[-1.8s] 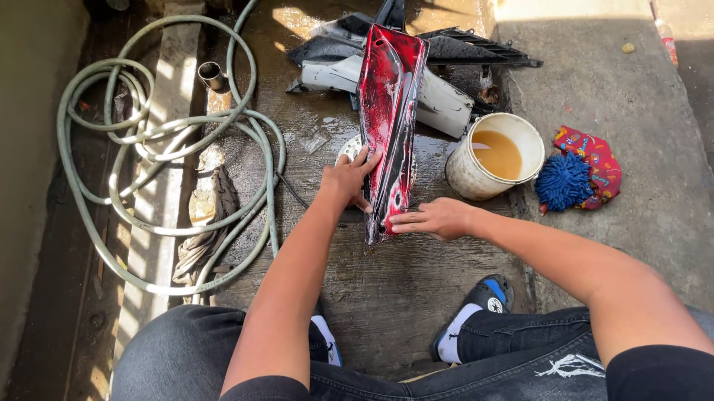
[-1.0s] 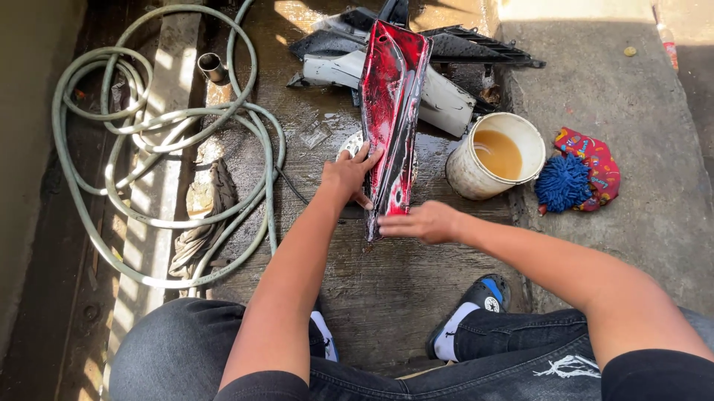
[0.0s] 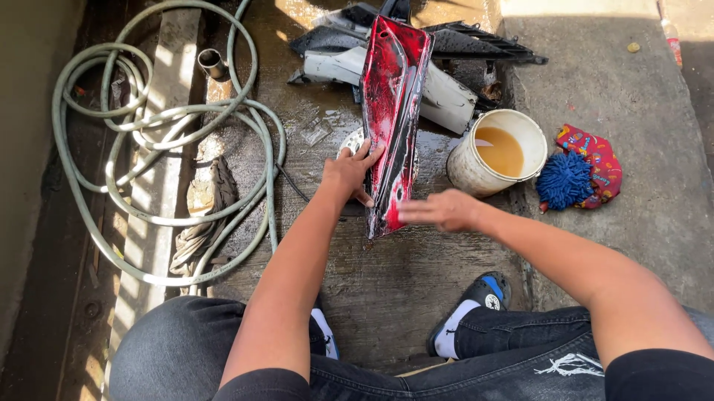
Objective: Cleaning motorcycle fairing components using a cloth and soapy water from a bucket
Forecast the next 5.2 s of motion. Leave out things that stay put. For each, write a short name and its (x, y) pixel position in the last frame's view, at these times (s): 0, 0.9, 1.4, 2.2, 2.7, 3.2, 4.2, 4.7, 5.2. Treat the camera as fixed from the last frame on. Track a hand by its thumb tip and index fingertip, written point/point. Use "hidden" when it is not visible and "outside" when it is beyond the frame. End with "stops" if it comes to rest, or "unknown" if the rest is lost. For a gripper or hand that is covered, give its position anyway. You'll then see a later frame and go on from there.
small reddish-brown scrubbing cloth: hidden hidden hidden hidden hidden hidden hidden (499, 133) (514, 151)
right hand: (437, 207)/(398, 211) (388, 216)/(364, 221) (393, 212)/(371, 218) (414, 224)/(388, 232) (413, 235)/(384, 236) (423, 216)/(390, 203) (437, 191)/(400, 190) (502, 136)/(497, 129) (496, 139)/(496, 135)

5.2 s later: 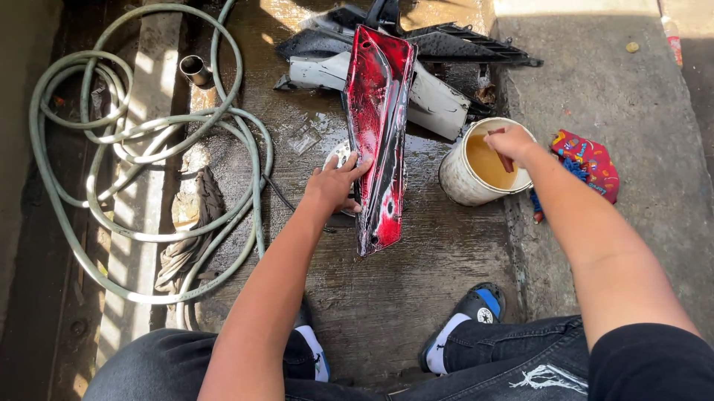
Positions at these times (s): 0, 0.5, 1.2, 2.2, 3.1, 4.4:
small reddish-brown scrubbing cloth: (505, 159) (427, 153) (387, 170) (385, 161) hidden hidden
right hand: (486, 147)/(487, 143) (417, 159)/(422, 139) (488, 138)/(485, 146) (386, 171)/(384, 153) (396, 218)/(366, 215) (398, 227)/(371, 221)

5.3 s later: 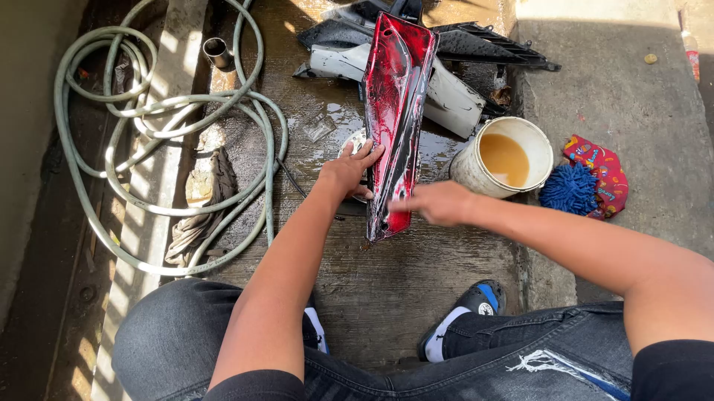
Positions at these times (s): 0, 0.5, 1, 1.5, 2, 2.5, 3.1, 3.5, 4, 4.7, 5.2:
right hand: (417, 205)/(388, 204) (415, 207)/(384, 207) (415, 189)/(387, 180) (420, 204)/(390, 201) (431, 203)/(400, 204) (418, 207)/(398, 187) (410, 206)/(380, 206) (402, 210)/(377, 206) (406, 214)/(378, 211) (418, 185)/(384, 181) (414, 197)/(379, 197)

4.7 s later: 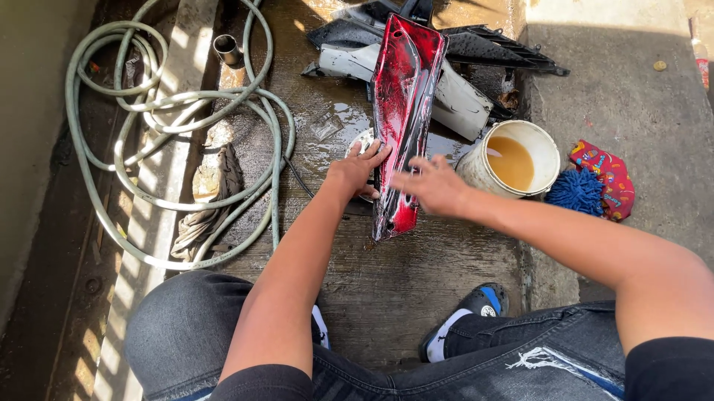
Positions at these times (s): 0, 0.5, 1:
right hand: (422, 188)/(389, 183) (418, 199)/(383, 199) (420, 194)/(386, 188)

